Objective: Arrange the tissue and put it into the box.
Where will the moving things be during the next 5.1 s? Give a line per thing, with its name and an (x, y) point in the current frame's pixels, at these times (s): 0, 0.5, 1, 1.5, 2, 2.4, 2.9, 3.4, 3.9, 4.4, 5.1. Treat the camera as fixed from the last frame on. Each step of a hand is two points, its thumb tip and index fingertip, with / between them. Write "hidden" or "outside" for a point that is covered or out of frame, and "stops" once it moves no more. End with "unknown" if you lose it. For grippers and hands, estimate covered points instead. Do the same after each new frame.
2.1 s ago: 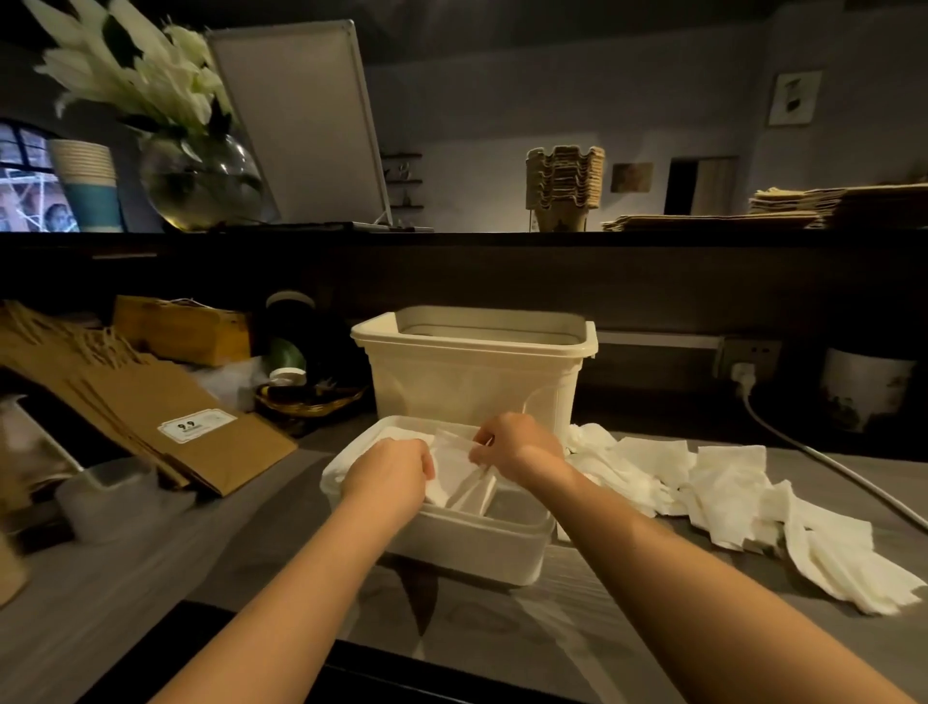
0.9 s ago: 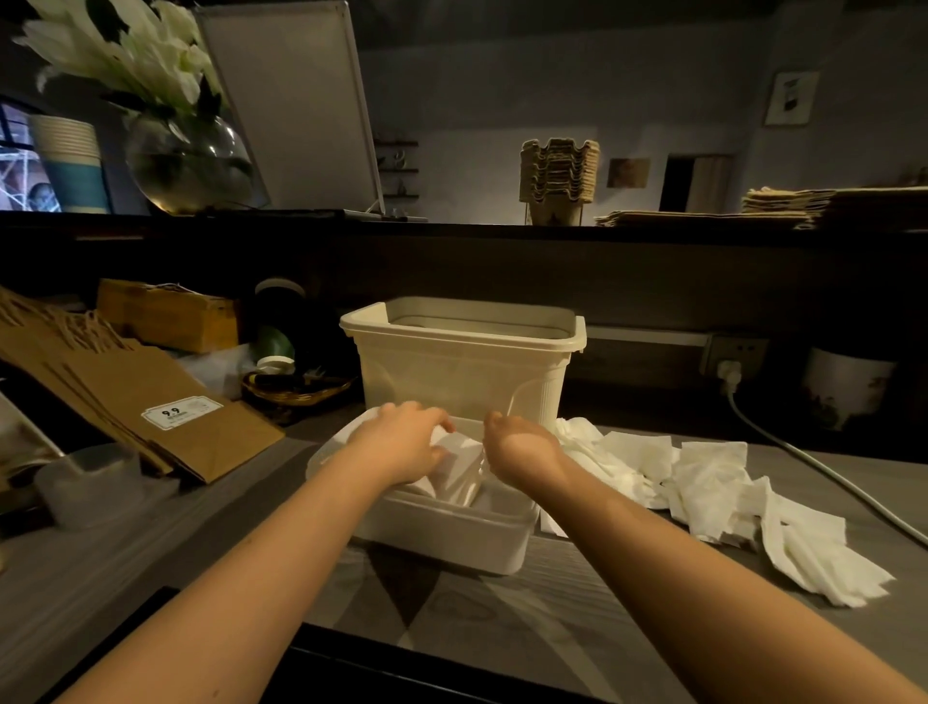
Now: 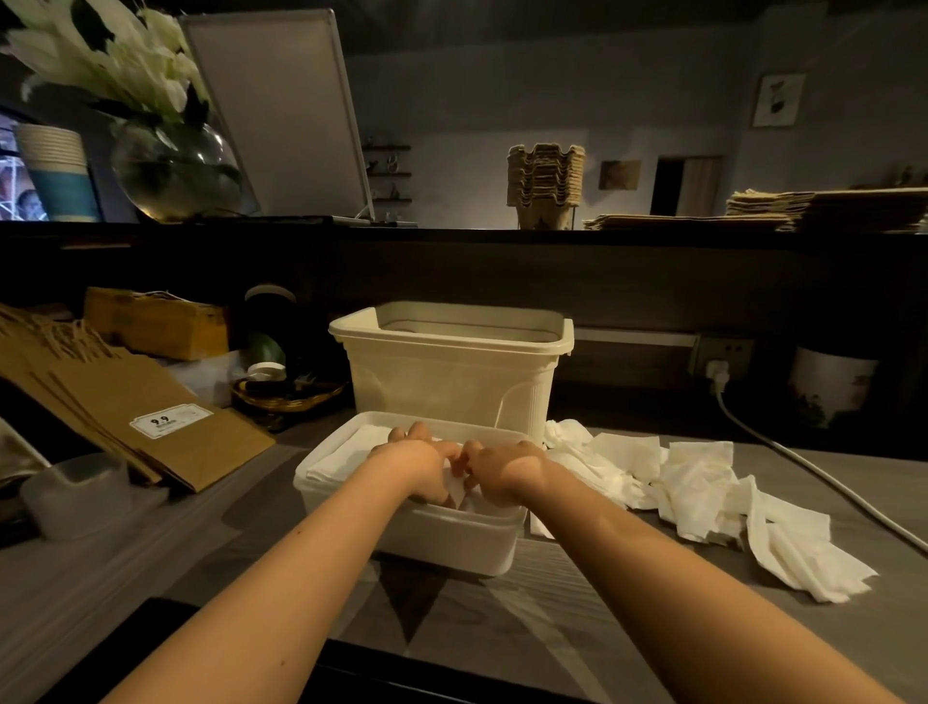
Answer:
small stack of white tissues: (455, 482) (444, 475) (433, 469) stops
small stack of white tissues: (800, 546) (800, 546) (800, 546) (785, 526) (790, 465) (721, 464) (700, 478) (735, 481) (730, 490) (698, 511) (697, 506)
left hand: (451, 502)/(458, 464) (517, 441)/(517, 416) (663, 499)/(666, 477) (663, 534)/(671, 511) (686, 457)/(682, 455) (712, 490)/(676, 457) (680, 485)/(665, 462) (666, 476)/(654, 454) (669, 480)/(641, 450) (655, 460)/(654, 454) (657, 451)/(645, 428)
right hand: (472, 484)/(466, 452) (554, 409)/(535, 393) (704, 534)/(733, 462) (785, 516)/(757, 484) (759, 439)/(775, 405) (692, 456)/(711, 418) (700, 454)/(676, 438) (758, 443)/(752, 439) (744, 444)/(723, 431) (676, 482)/(682, 475) (673, 480)/(673, 475)

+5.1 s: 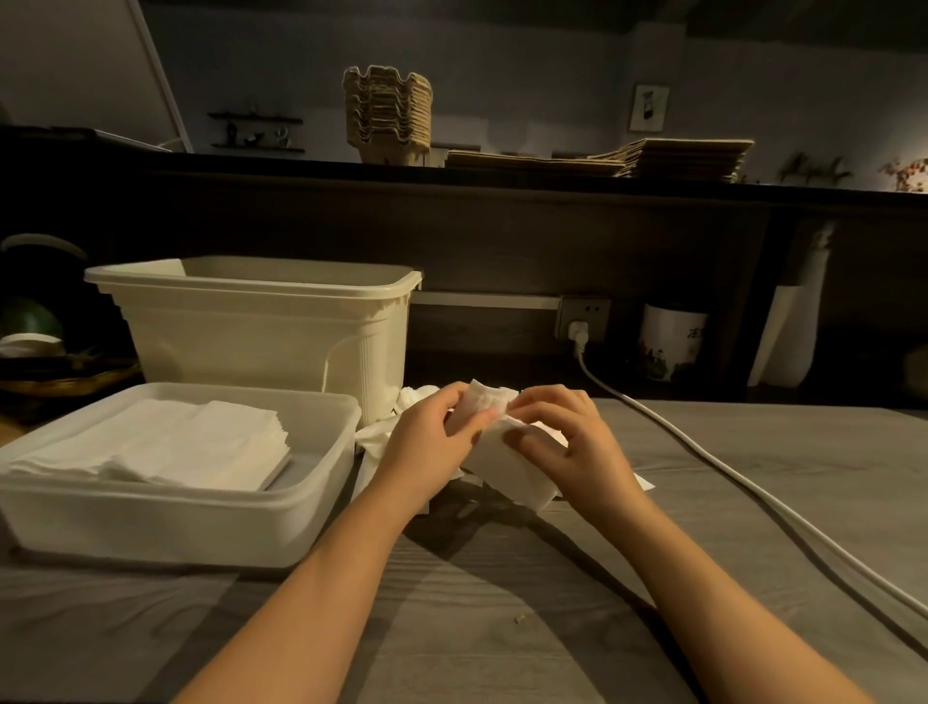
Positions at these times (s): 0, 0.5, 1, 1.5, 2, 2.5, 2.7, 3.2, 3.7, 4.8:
small stack of white tissues: (508, 450) (501, 466) (512, 448) (516, 447) (526, 439) (521, 430) (527, 439) (528, 440) (535, 432) (523, 449)
left hand: (488, 400)/(482, 378) (492, 399)/(505, 422) (471, 386)/(490, 394) (481, 386)/(496, 389) (512, 437)/(513, 403) (503, 420)/(500, 392) (519, 433)/(517, 401) (517, 427)/(516, 393) (520, 436)/(522, 395) (478, 393)/(496, 396)
right hand: (502, 430)/(499, 423) (499, 436)/(497, 431) (524, 412)/(530, 394) (535, 401)/(536, 397) (545, 393)/(544, 386) (543, 391)/(538, 383) (535, 394)/(540, 392) (533, 397)/(536, 394) (551, 395)/(539, 393) (521, 401)/(533, 389)

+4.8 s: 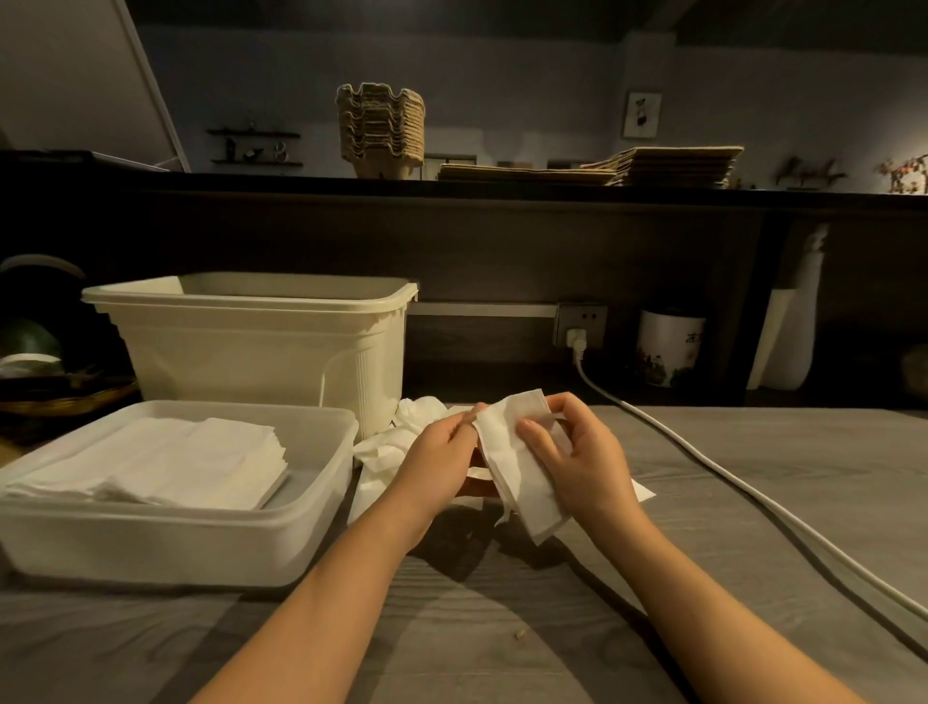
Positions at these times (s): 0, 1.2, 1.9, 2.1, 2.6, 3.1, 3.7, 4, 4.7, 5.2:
small stack of white tissues: (521, 460) (482, 427) (522, 433) (496, 443) (497, 491) (508, 490) (505, 490) (505, 491) (503, 489) (496, 489)
left hand: (475, 404)/(493, 407) (457, 388)/(461, 378) (506, 449)/(497, 410) (466, 439)/(474, 409) (479, 493)/(472, 441) (479, 477)/(485, 450) (447, 448)/(451, 449) (456, 457)/(469, 453) (479, 459)/(472, 459) (459, 464)/(455, 437)
right hand: (518, 412)/(529, 399) (474, 470)/(479, 457) (522, 425)/(520, 410) (514, 441)/(517, 432) (504, 492)/(512, 456) (503, 482)/(505, 450) (509, 470)/(509, 454) (510, 468)/(510, 457) (502, 475)/(495, 433) (510, 472)/(500, 440)

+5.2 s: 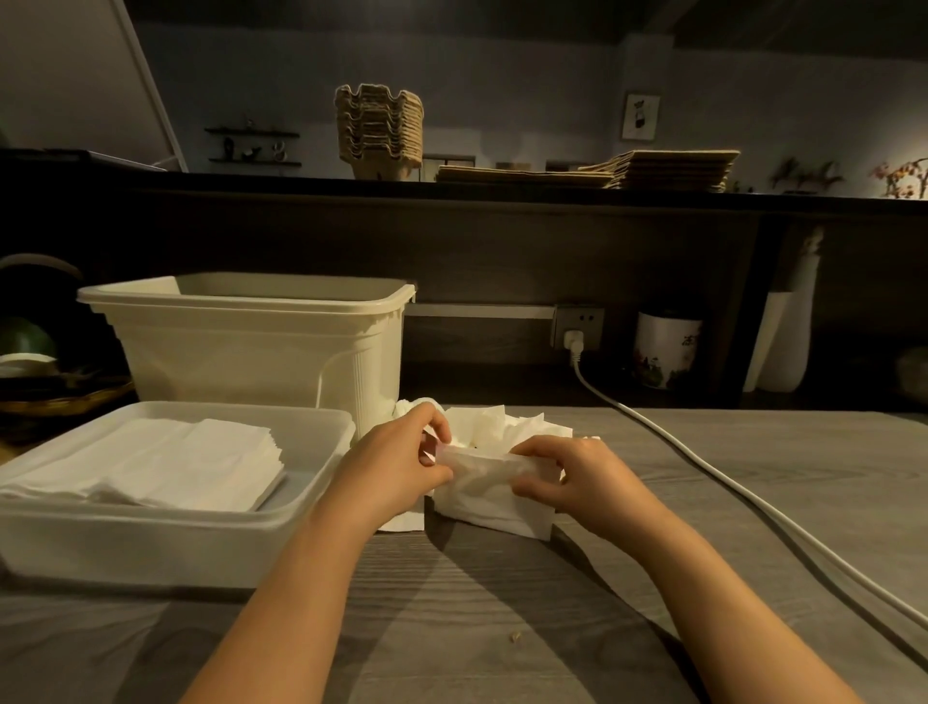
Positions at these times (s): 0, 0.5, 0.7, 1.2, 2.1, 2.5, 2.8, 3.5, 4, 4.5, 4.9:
small stack of white tissues: (493, 491) (495, 489) (496, 471) (498, 446) (203, 438) (204, 445) (218, 449) (191, 457) stops
small stack of white tissues: hidden hidden hidden hidden (435, 441) (435, 441) (435, 441) (435, 441) (448, 448) (481, 436) (481, 440)
left hand: (455, 465)/(452, 439) (467, 483)/(470, 466) (465, 472)/(469, 441) (470, 423)/(465, 403) (129, 430)/(153, 403) (161, 428)/(171, 406) (209, 440)/(235, 442) (401, 462)/(442, 405) (431, 418)/(444, 418) (481, 401)/(482, 401) (463, 410)/(467, 405)
right hand: (506, 474)/(497, 442) (514, 479)/(517, 461) (520, 451)/(523, 445) (523, 434)/(516, 419) (261, 410)/(257, 425) (249, 427)/(254, 436) (263, 386)/(265, 385) (494, 440)/(478, 429) (503, 435)/(485, 429) (507, 396)/(530, 360) (514, 412)/(516, 408)

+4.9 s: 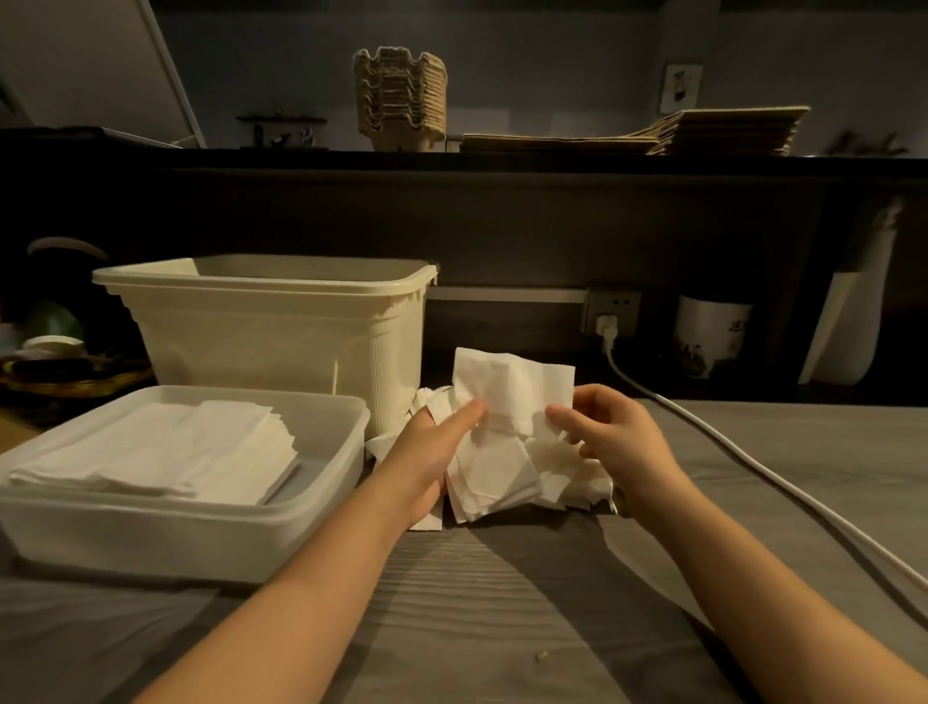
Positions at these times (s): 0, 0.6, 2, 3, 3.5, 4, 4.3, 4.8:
small stack of white tissues: (506, 433) (504, 448) (528, 436) (525, 466) (521, 475) (494, 432) (493, 474) (503, 491)
left hand: (487, 400)/(491, 394) (497, 397)/(495, 399) (519, 419)/(520, 402) (536, 441)/(531, 415) (539, 475)/(529, 388) (472, 428)/(468, 387) (471, 445)/(471, 398) (501, 465)/(495, 403)
right hand: (542, 403)/(545, 399) (537, 399)/(538, 400) (571, 377)/(561, 372) (522, 412)/(522, 397) (507, 433)/(513, 376) (520, 426)/(529, 416) (517, 486)/(529, 461) (502, 496)/(485, 417)

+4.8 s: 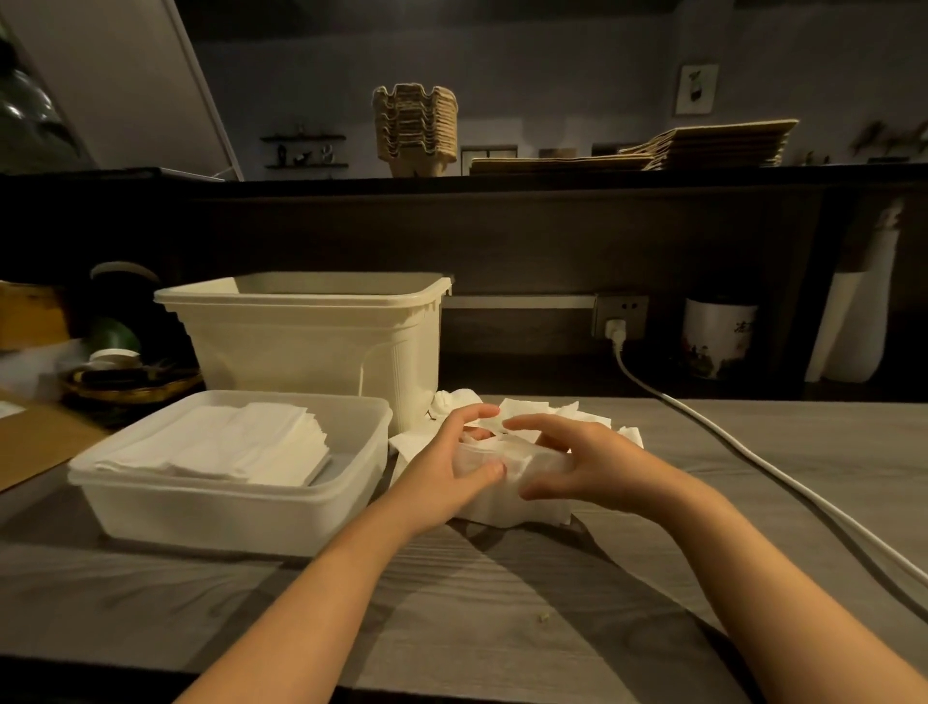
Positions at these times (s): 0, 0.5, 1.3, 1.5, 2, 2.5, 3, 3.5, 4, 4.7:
small stack of white tissues: (512, 480) (509, 484) (506, 480) (505, 482) (500, 482) (498, 488) (494, 472) (502, 457) (506, 485) (508, 478)
left hand: (509, 456)/(503, 401) (508, 472)/(499, 407) (494, 477)/(483, 456) (491, 471)/(480, 460) (504, 476)/(481, 432) (499, 475)/(484, 461) (483, 458)/(476, 432) (500, 459)/(498, 433) (514, 460)/(522, 456) (517, 492)/(534, 473)
right hand: (510, 483)/(494, 414) (497, 480)/(487, 434) (529, 488)/(533, 480) (529, 480)/(544, 472) (525, 482)/(528, 471) (530, 480)/(535, 477) (531, 472)/(535, 464) (524, 415)/(522, 412) (505, 426)/(506, 420) (515, 422)/(517, 420)

